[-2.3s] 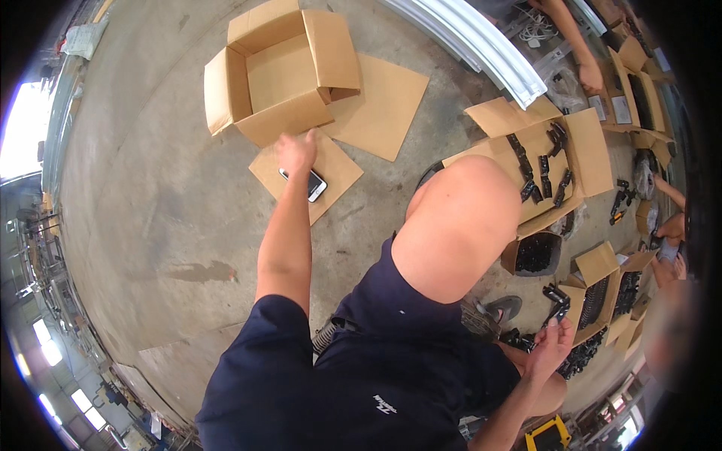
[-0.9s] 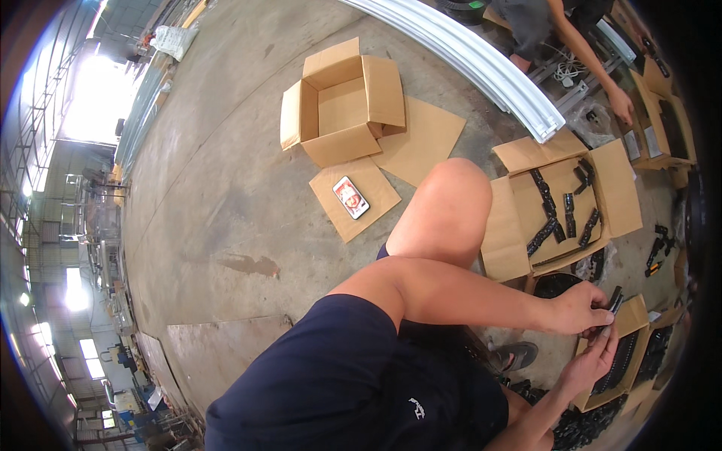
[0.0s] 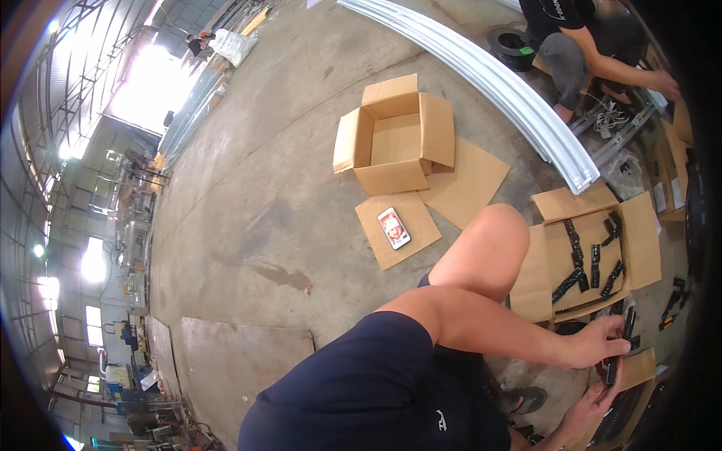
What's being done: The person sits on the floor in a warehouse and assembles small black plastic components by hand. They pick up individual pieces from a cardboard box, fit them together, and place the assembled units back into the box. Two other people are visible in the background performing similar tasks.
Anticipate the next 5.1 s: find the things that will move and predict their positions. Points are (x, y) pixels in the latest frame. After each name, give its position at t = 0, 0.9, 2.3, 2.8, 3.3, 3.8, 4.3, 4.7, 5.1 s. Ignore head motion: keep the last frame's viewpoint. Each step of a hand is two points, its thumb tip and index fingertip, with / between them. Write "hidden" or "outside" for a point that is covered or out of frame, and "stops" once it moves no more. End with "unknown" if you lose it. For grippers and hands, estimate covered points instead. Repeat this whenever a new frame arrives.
black T-shaped pipe connector: (619, 342) (622, 359) (608, 369) (618, 355) (636, 346) (637, 323) (641, 332) (633, 352) (629, 357)
left hand: (624, 348)/(620, 343) (605, 378)/(633, 351) (588, 376)/(607, 363) (598, 372)/(619, 351) (621, 355)/(635, 328) (624, 333)/(649, 299) (622, 334)/(664, 296) (614, 352)/(660, 323) (607, 355)/(654, 329)
right hand: (605, 375)/(619, 362) (605, 371)/(610, 365) (595, 382)/(611, 369) (606, 373)/(617, 361) (617, 350)/(613, 348) (555, 341)/(556, 339) (630, 340)/(633, 338) (626, 376)/(637, 373) (618, 370)/(630, 364)

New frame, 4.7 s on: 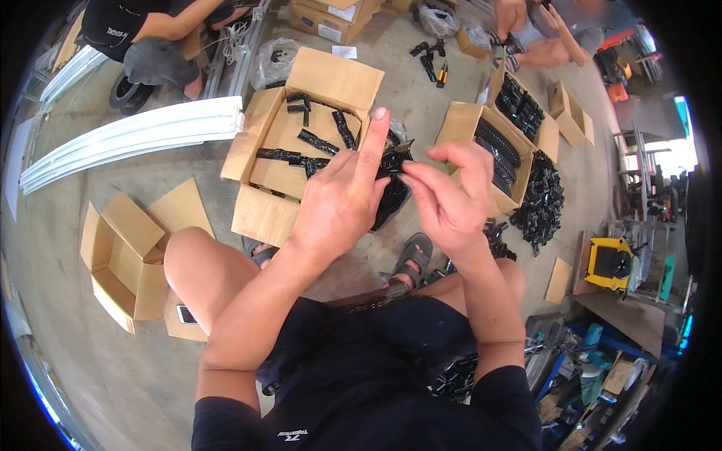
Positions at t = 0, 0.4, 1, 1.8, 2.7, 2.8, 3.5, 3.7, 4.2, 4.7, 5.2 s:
black T-shaped pipe connector: (394, 160) (401, 164) (380, 154) (251, 119) (316, 124) (319, 125) (353, 147) (354, 146) (365, 142) (376, 144) (375, 145)
small black nut: hidden hidden hidden hidden (391, 127) (390, 126) (374, 189) (391, 171) hidden hidden hidden
left hand: (382, 182)/(379, 112) (384, 188)/(387, 122) (380, 177)/(376, 153) (231, 134)/(221, 120) (302, 133)/(301, 129) (306, 133)/(305, 130) (342, 158)/(342, 153) (342, 156)/(342, 150) (354, 151)/(348, 145) (366, 154)/(359, 147) (368, 158)/(361, 149)
right hand: (417, 179)/(420, 166) (408, 182)/(409, 166) (443, 150)/(445, 142) (393, 149)/(393, 147) (392, 131)/(391, 129) (393, 130)/(391, 128) (380, 191)/(363, 188) (400, 173)/(383, 162) (390, 157)/(385, 154) (391, 154)/(386, 148) (388, 160)/(384, 152)

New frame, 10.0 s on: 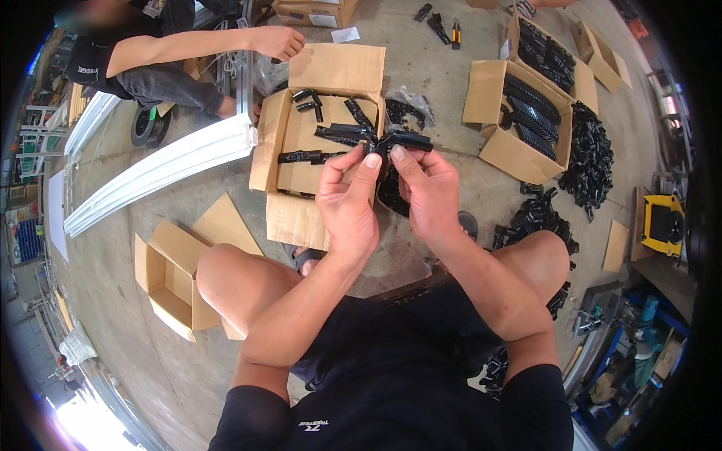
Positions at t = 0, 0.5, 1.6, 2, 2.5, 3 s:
black T-shaped pipe connector: (377, 143) (375, 144) (386, 136) (333, 134) (339, 137) (356, 171)
left hand: (371, 161)/(363, 150) (372, 163)/(363, 151) (373, 155)/(366, 145) (337, 152)/(323, 137) (333, 163)/(332, 117) (342, 189)/(362, 157)
right hand: (396, 157)/(393, 150) (395, 155)/(391, 149) (403, 139)/(396, 147) (335, 187)/(355, 184) (348, 175)/(365, 169) (358, 178)/(360, 169)

